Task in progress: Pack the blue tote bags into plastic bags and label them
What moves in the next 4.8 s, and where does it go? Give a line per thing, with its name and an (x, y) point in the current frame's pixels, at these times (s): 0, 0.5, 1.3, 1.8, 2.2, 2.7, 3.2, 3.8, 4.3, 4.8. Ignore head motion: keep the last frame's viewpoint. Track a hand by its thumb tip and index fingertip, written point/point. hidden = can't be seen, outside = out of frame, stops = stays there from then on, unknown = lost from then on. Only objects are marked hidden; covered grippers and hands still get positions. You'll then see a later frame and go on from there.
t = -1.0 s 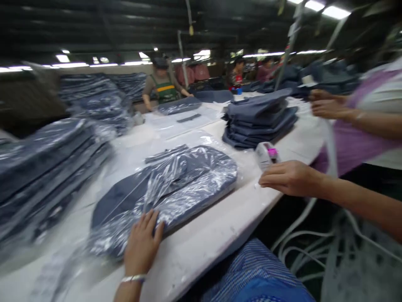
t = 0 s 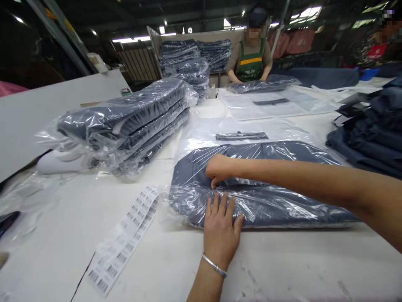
blue tote bag wrapped in plastic: (261, 186) (266, 185) (278, 186) (257, 189) (260, 186) (334, 166) (265, 192) (271, 215) (306, 218) (281, 213)
sheet of barcode labels: (124, 239) (124, 239) (124, 239) (124, 239) (124, 239) (124, 239) (124, 239) (124, 239) (124, 239) (133, 224)
left hand: (241, 216)/(235, 198) (241, 216)/(235, 199) (217, 194)/(216, 178) (227, 189)/(221, 176) (262, 210)/(286, 187) (326, 207)/(321, 177) outside/(238, 246) (316, 301)/(303, 285) (250, 248)/(248, 225) (125, 224)/(122, 213)
right hand: (212, 188)/(215, 179) (207, 188)/(215, 193) (283, 228)/(268, 215) (351, 243)/(321, 233) (332, 229)/(333, 221) outside outside/(370, 123) (291, 154)/(280, 140) unknown

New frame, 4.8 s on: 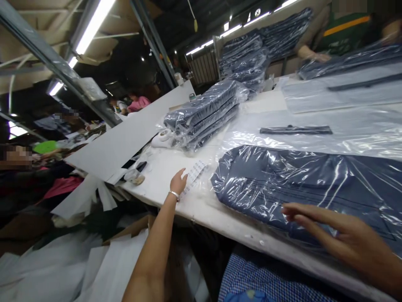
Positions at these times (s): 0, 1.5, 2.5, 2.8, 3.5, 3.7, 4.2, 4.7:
sheet of barcode labels: (192, 176) (193, 185) (195, 181) (195, 183) (186, 181) stops
small barcode label: hidden hidden (180, 195) (177, 190) (225, 191) (250, 199) (291, 211) (369, 193)
left hand: (188, 175)/(187, 170) (187, 184)/(183, 176) (185, 192)/(183, 179) (179, 186)/(171, 179) (222, 202)/(219, 187) (243, 209)/(248, 197) (287, 209)/(269, 180) (290, 192)/(294, 182)
right hand: (294, 224)/(279, 210) (190, 193)/(190, 191) (189, 194)/(189, 191) (191, 192)/(191, 189) (228, 197)/(227, 194) (254, 200)/(250, 199) (296, 215)/(290, 208) (381, 198)/(372, 198)

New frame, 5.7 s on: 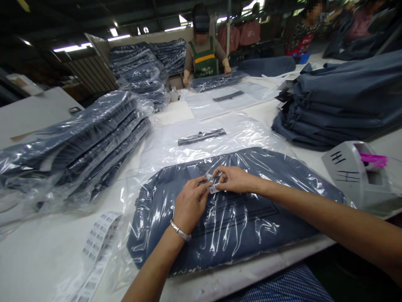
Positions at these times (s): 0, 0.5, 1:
right hand: (219, 188)/(214, 179) (217, 188)/(214, 180) (229, 187)/(224, 178)

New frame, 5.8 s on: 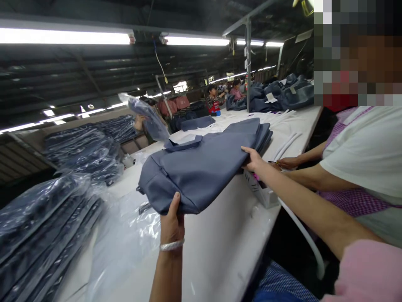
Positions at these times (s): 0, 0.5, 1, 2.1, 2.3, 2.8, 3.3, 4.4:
blue tote bag with hang tags: (198, 168) (193, 284) (213, 296) (226, 263) (225, 264) (226, 262) (228, 264) (225, 265)
right hand: (239, 148)/(238, 150) (250, 267)/(244, 265) outside outside outside (179, 272)/(175, 275) (156, 239)/(154, 240) (146, 253)/(136, 247)

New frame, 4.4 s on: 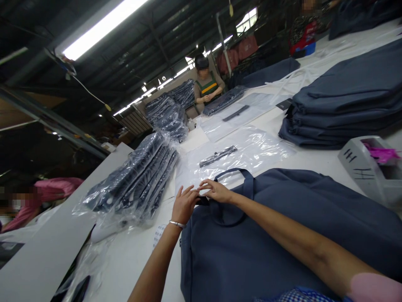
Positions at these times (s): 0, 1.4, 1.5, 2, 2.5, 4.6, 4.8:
blue tote bag with hang tags: (280, 235) (281, 237) (282, 235) (278, 235) (271, 238) (247, 221) (253, 225)
left hand: (198, 199)/(201, 198) (220, 219)/(216, 210) (220, 218)/(214, 207) (222, 223)/(218, 209) (243, 237)/(243, 222) (276, 242)/(265, 226) (287, 289)/(289, 284)
right hand: (206, 194)/(199, 187) (249, 242)/(239, 231) (250, 247)/(239, 237) (252, 250)/(241, 239) (273, 264)/(258, 251) (252, 255)/(223, 254) (262, 269)/(233, 258)

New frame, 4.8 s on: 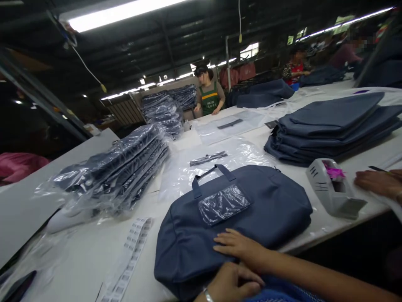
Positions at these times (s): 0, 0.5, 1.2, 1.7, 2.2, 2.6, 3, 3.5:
blue tote bag with hang tags: (232, 222) (233, 226) (239, 229) (238, 226) (250, 213) (255, 211) (249, 204) (237, 206)
small plastic-wrapped blue pouch: (224, 205) (211, 203) (214, 212) (227, 212) (219, 225) (209, 225) (211, 221) (222, 220)
left hand: (256, 269)/(258, 267) (223, 247)/(229, 234) (220, 239)/(225, 226) (224, 218)/(228, 209) (212, 180)/(211, 177) (214, 173)/(210, 178) (211, 165)/(210, 168) (210, 162)/(211, 165)
right hand: (236, 258)/(212, 247) (220, 214)/(215, 211) (226, 216)/(223, 214) (207, 190)/(207, 197) (203, 196)/(204, 203) (203, 195)/(204, 202) (207, 182)/(205, 187) (219, 173)/(214, 167)

